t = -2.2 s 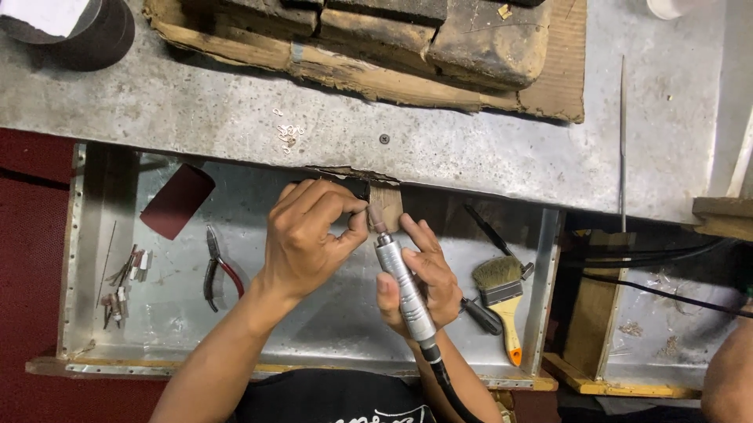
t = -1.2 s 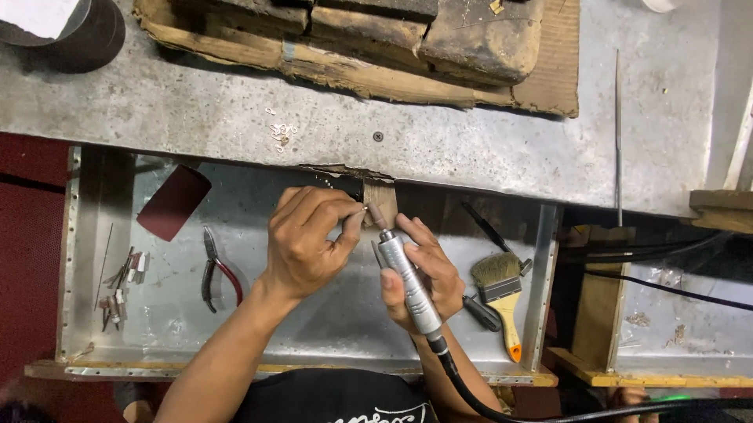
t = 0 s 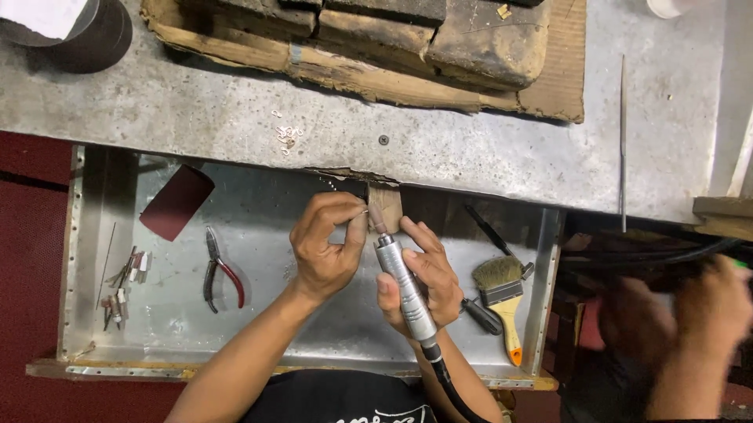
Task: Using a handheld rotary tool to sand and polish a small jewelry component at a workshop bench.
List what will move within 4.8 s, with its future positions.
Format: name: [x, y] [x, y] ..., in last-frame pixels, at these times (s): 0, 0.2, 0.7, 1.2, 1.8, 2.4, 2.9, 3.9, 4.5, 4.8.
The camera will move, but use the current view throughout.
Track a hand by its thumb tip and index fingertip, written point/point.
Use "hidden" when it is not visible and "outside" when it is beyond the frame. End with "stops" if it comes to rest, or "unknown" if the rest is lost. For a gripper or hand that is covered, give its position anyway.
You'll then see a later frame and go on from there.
silver rotary tool handpiece: [406, 291] [406, 291] [435, 315] [454, 362] [423, 319] [398, 291] [404, 290] [410, 287] [410, 289] [399, 291]
small gold jewelry piece: [366, 209] [366, 211] [383, 278] [404, 361] [357, 237] [360, 219] [366, 219] [376, 233] [362, 221] [361, 217]
left hand: [361, 209]/[363, 210] [360, 208]/[362, 211] [382, 278]/[375, 278] [404, 380]/[403, 381] [352, 239]/[352, 237] [360, 225]/[357, 223] [364, 220]/[360, 216] [374, 233]/[372, 230] [361, 224]/[354, 217] [360, 223]/[356, 215]
right hand: [379, 275]/[402, 254] [380, 273]/[403, 253] [396, 292]/[416, 277] [411, 347]/[430, 323] [401, 309]/[414, 265] [375, 282]/[395, 254] [378, 276]/[401, 251] [381, 273]/[410, 244] [383, 277]/[407, 247] [370, 279]/[395, 252]

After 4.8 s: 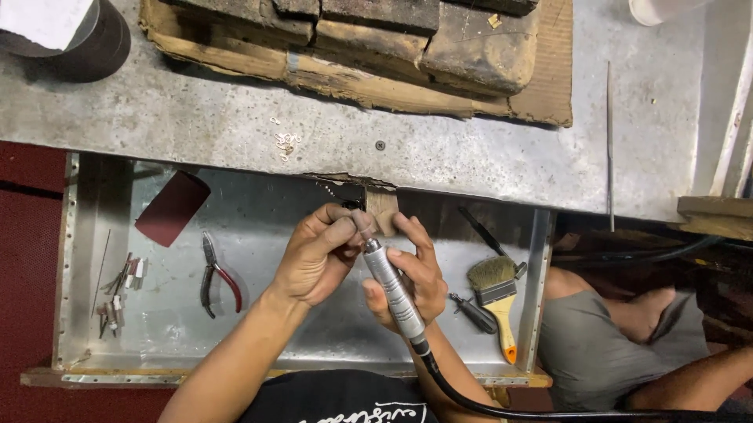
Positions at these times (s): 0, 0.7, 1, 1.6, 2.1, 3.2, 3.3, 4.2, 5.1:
silver rotary tool handpiece: [394, 293] [397, 295] [416, 291] [432, 293] [429, 292] [397, 292] [405, 292] [396, 292] [393, 288]
small gold jewelry piece: [355, 221] [355, 219] [361, 229] [380, 257] [380, 261] [355, 219] stops
left hand: [355, 226]/[351, 219] [357, 222]/[352, 218] [357, 226]/[352, 222] [374, 260]/[374, 249] [378, 258]/[378, 254] [361, 221]/[357, 217] [353, 220]/[349, 218] [363, 219]/[357, 217] [364, 224]/[358, 220]
right hand: [365, 281]/[390, 255] [367, 285]/[390, 257] [383, 275]/[404, 251] [385, 263]/[410, 262] [384, 260]/[407, 262] [371, 278]/[391, 252] [376, 278]/[399, 252] [367, 279]/[390, 253] [361, 277]/[386, 250]

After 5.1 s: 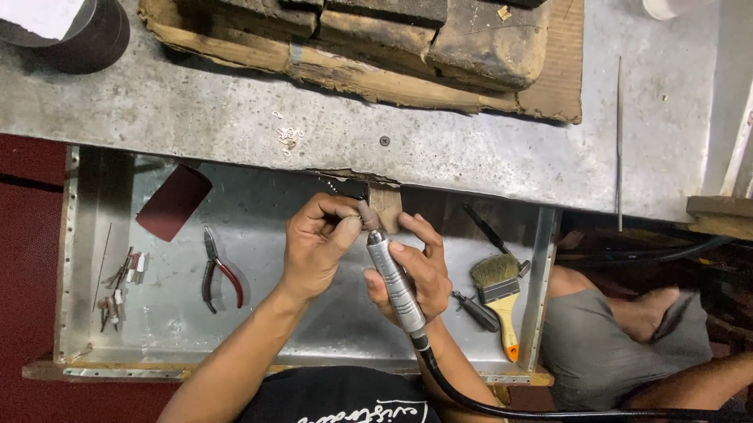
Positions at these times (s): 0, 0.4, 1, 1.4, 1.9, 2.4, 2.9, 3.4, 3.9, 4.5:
silver rotary tool handpiece: [397, 286] [404, 283] [396, 285] [428, 290] [437, 288] [401, 298] [396, 290] [395, 294] [397, 298] [408, 298]
small gold jewelry piece: [360, 219] [364, 219] [360, 219] [374, 252] [388, 258] [360, 215] [361, 214] [359, 215] [360, 215] [364, 219]
left hand: [368, 221]/[362, 216] [360, 220]/[354, 218] [369, 221]/[362, 218] [371, 245]/[368, 251] [383, 255]/[384, 257] [361, 211]/[362, 224] [358, 214]/[357, 222] [359, 215]/[359, 225] [359, 212]/[360, 223] [354, 217]/[358, 222]
right hand: [364, 274]/[390, 247] [373, 270]/[400, 243] [364, 273]/[390, 249] [382, 262]/[408, 253] [393, 258]/[419, 253] [371, 291]/[395, 258] [365, 274]/[392, 250] [362, 281]/[386, 256] [367, 285]/[391, 259] [382, 286]/[405, 259]

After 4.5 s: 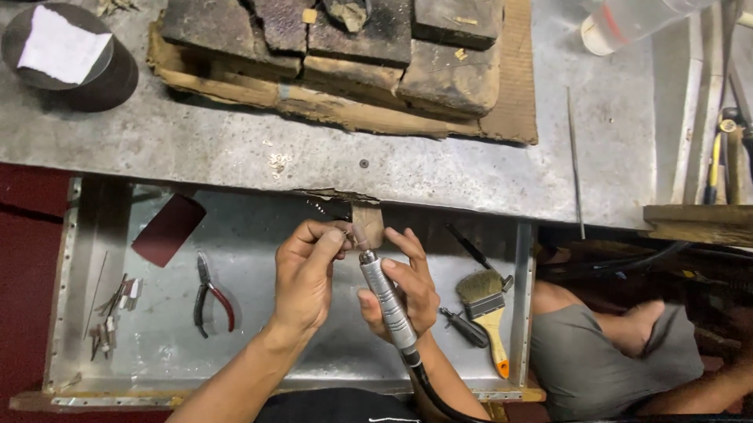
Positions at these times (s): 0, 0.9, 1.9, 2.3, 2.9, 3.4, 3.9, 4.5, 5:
silver rotary tool handpiece: [388, 303] [409, 294] [405, 303] [388, 302] [386, 301] [392, 294] [386, 297] [399, 298] [391, 302]
small gold jewelry piece: [348, 235] hidden [345, 239] [342, 236] [343, 236] [349, 235] [346, 235] [358, 254] [349, 246]
left hand: [339, 233]/[343, 238] [359, 253]/[356, 265] [342, 240]/[338, 249] [344, 238]/[338, 244] [342, 238]/[343, 241] [342, 237]/[343, 241] [345, 234]/[343, 243] [360, 259]/[352, 252] [352, 249]/[337, 241]
right hand: [364, 294]/[384, 267] [371, 267]/[389, 259] [381, 303]/[395, 265] [361, 296]/[379, 265] [359, 294]/[378, 262] [363, 285]/[384, 256] [357, 287]/[380, 259] [373, 290]/[395, 257] [364, 295]/[383, 262]

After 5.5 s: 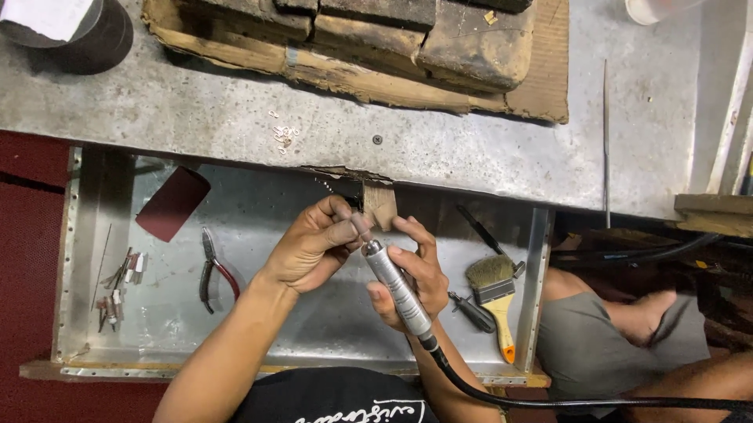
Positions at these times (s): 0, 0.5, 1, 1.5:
silver rotary tool handpiece: [398, 291] [416, 296] [408, 292] [421, 310]
left hand: [359, 226]/[348, 217] [358, 227]/[347, 217] [355, 229]/[343, 220] [341, 248]/[343, 249]
right hand: [371, 285]/[390, 252] [391, 288]/[410, 257] [379, 283]/[403, 252] [396, 309]/[422, 272]

